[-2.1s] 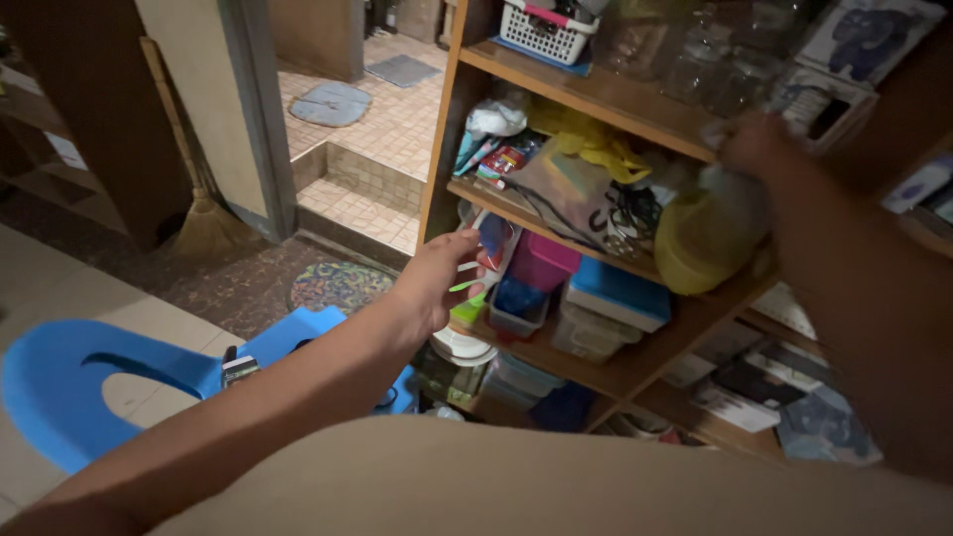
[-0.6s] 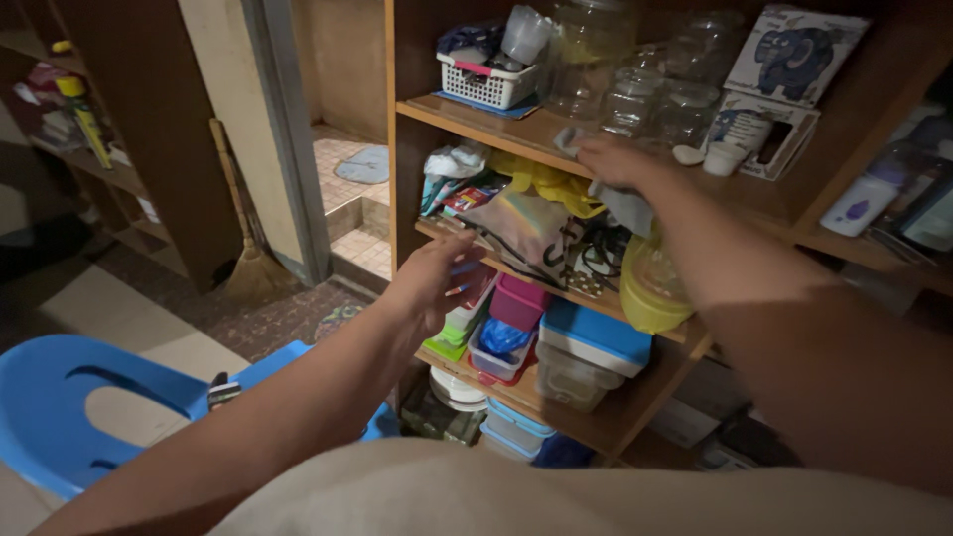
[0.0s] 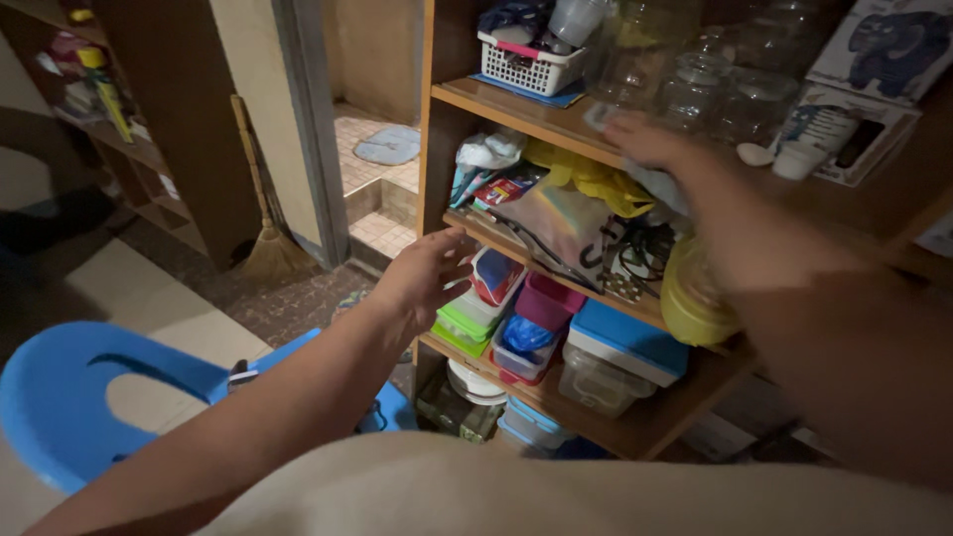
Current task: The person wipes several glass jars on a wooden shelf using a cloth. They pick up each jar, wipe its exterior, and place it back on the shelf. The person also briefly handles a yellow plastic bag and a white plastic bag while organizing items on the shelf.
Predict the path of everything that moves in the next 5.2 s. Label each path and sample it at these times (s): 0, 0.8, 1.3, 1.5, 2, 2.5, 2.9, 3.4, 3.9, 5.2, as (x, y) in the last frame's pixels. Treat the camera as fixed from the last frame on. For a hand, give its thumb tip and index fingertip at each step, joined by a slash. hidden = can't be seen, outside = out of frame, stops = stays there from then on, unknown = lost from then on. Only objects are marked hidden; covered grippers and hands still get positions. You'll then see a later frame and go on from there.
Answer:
grey cloth: (640, 161) (623, 134) (726, 187) (746, 199) (734, 206) (669, 150) (739, 183) (739, 183) (739, 183) (706, 94)
clear glass jar with lid: (774, 33) (774, 33) (774, 33) (774, 33) (774, 33) (774, 33) (774, 33) (772, 26) (771, 19) (620, 95)
left hand: (456, 230)/(464, 233) (436, 193)/(443, 200) (424, 190)/(431, 197) (435, 188)/(442, 194) (467, 170)/(471, 186) (441, 181)/(447, 181) (452, 178)/(457, 181) (445, 184)/(451, 182) (465, 163)/(471, 174) (620, 117)/(610, 76)
right hand: (608, 131)/(607, 125) (600, 125)/(597, 121) (693, 160)/(694, 159) (717, 170)/(717, 179) (695, 165)/(687, 151) (650, 142)/(643, 125) (770, 20)/outside (761, 19)/(805, 25) (762, 21)/outside (714, 69)/(706, 34)

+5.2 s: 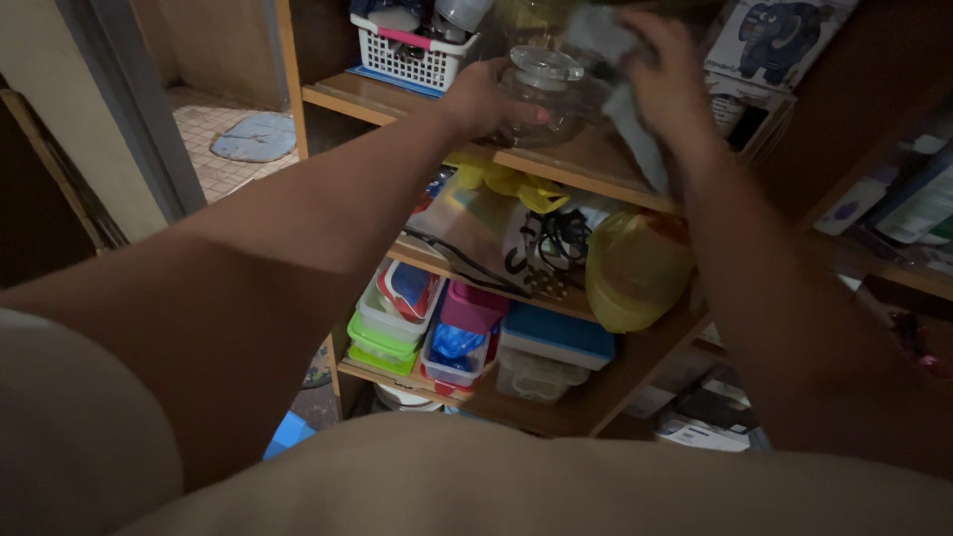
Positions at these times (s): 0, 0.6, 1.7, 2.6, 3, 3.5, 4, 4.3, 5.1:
grey cloth: (621, 86) (588, 92) (568, 148) (563, 141) (560, 146) (557, 151) (563, 142) (565, 156) (557, 141)
clear glass jar with lid: (539, 97) (538, 102) (537, 93) (528, 82) (529, 88) (530, 89) (535, 93) (543, 92) (522, 81)
left hand: (542, 122)/(521, 71) (547, 125)/(528, 81) (552, 123)/(506, 69) (536, 111)/(487, 11) (545, 120)/(480, 20) (540, 126)/(484, 18) (540, 120)/(494, 15) (537, 128)/(576, 63) (525, 103)/(504, 20)
right hand: (632, 63)/(621, 24) (553, 49)/(553, 51) (580, 105)/(583, 91) (568, 103)/(570, 82) (563, 108)/(563, 89) (563, 108)/(561, 88) (570, 113)/(565, 89) (571, 111)/(569, 86) (558, 106)/(562, 73)

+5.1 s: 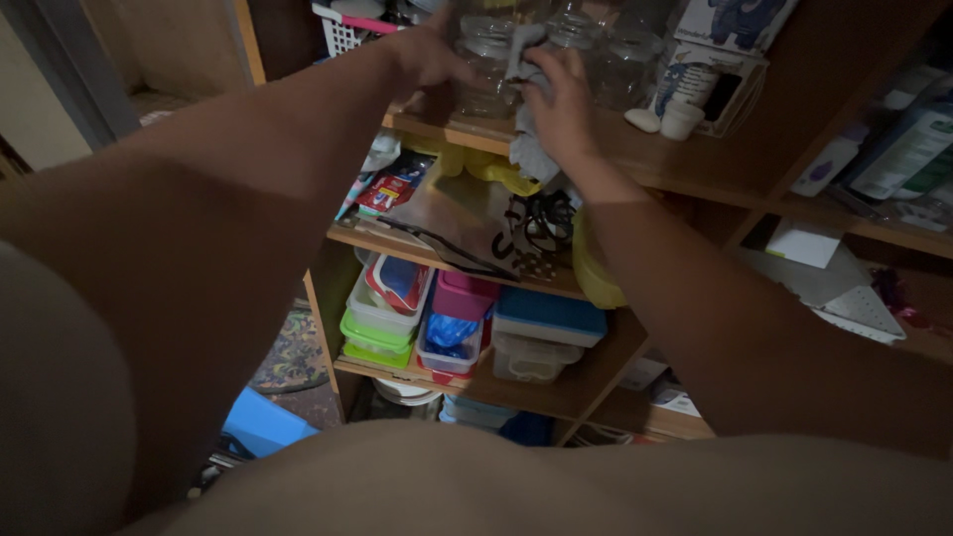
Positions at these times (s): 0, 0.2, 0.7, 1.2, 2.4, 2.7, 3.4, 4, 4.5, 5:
grey cloth: (530, 127) (531, 128) (535, 133) (533, 129) (614, 137) (551, 134) (537, 113) (564, 119) (578, 134) (578, 134)
clear glass jar with lid: (487, 67) (489, 71) (497, 66) (496, 64) (477, 64) (476, 64) (478, 69) (475, 114) (610, 189) (718, 275)
left hand: (494, 90)/(467, 3) (498, 100)/outside (512, 97)/(486, 13) (506, 85)/(485, 29) (487, 96)/outside (489, 93)/(438, 1) (483, 89)/(440, 0) (475, 145)/(412, 64) (606, 204)/(560, 102) (687, 284)/(701, 202)
right hand: (528, 90)/(530, 57) (535, 89)/(531, 60) (539, 83)/(535, 60) (541, 90)/(541, 65) (612, 146)/(592, 116) (523, 118)/(522, 104) (521, 35)/(507, 13) (551, 115)/(551, 101) (619, 196)/(625, 137) (670, 271)/(715, 226)

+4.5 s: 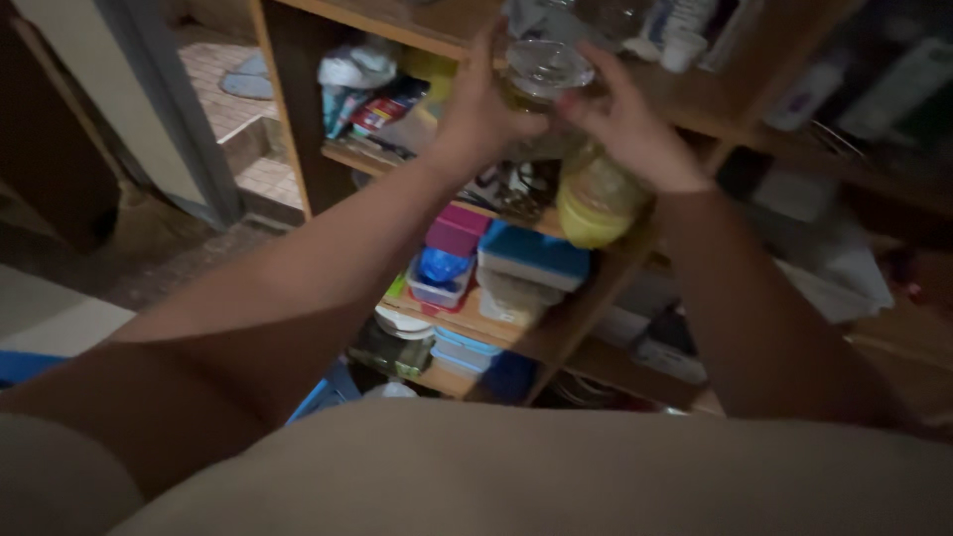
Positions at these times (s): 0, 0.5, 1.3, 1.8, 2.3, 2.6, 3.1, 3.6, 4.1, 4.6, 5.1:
clear glass jar with lid: (543, 92) (651, 189) outside (939, 319) (921, 288) (920, 281) outside hidden hidden hidden hidden
left hand: (553, 117)/(503, 3) (632, 204)/(638, 112) (831, 258)/(822, 205) (841, 254)/(827, 219) (825, 253)/(808, 223) (820, 264)/(807, 229) (766, 236)/(749, 201) (626, 181)/(615, 147) (492, 44)/(482, 10) (433, 19)/outside (423, 16)/outside
right hand: (565, 109)/(582, 51) (619, 193)/(674, 152) outside (892, 313)/(916, 296) (878, 281)/(889, 270) (883, 271)/(898, 263) (880, 289)/(892, 284) (736, 219)/(757, 183) (587, 17)/outside outside outside

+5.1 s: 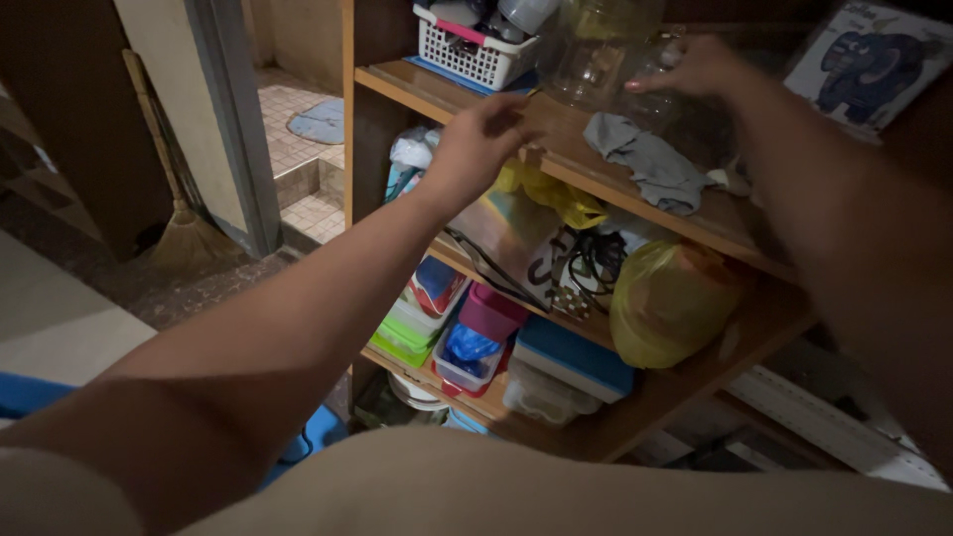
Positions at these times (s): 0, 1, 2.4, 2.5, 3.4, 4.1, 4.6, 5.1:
grey cloth: (648, 161) (645, 172) (585, 111) (581, 131) (575, 149) stops
clear glass jar with lid: (660, 82) (550, 93) (552, 95) (557, 95) (560, 91) (557, 88) (564, 95) (555, 91)
left hand: (526, 134)/(521, 102) (556, 122)/(520, 31) (553, 124)/(508, 42) (562, 125)/(515, 38) (551, 104)/(535, 28) (554, 95)/(536, 56) (562, 109)/(539, 27) (530, 99)/(526, 59)
right hand: (636, 94)/(675, 49) (606, 141)/(615, 103) (604, 68)/(590, 71) (604, 79)/(590, 79) (596, 97)/(610, 82) (593, 98)/(602, 81) (605, 98)/(617, 83) (594, 99)/(604, 83)

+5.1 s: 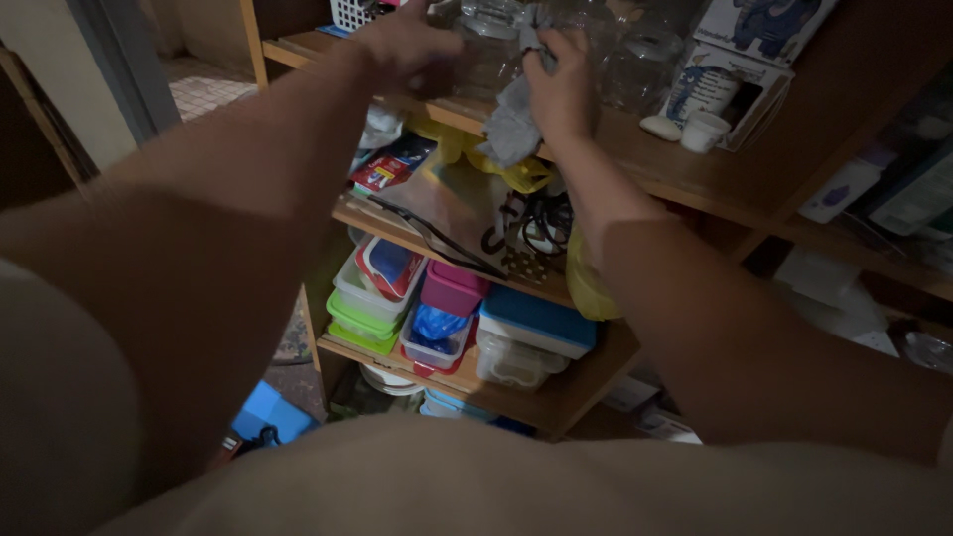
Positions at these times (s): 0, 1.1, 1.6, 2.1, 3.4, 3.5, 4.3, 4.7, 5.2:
grey cloth: (512, 112) (530, 108) (570, 98) (532, 96) (512, 99) (536, 103) (575, 107) (609, 111) (609, 111)
clear glass jar with lid: (488, 48) (506, 36) (531, 27) (485, 8) (392, 26) (396, 25) (619, 119) (826, 244) outside
left hand: (463, 58)/(454, 15) (523, 61)/outside (559, 30)/outside (509, 24)/outside (419, 44)/outside (428, 43)/outside (619, 171)/(595, 31) (794, 306)/(821, 168) (920, 369)/(926, 278)
right hand: (529, 52)/(538, 35) (562, 48)/(554, 51) (591, 55)/(565, 63) (565, 51)/(546, 51) (499, 86)/(496, 88) (530, 93)/(525, 87) (652, 130)/(671, 72) (785, 261)/(849, 205) outside

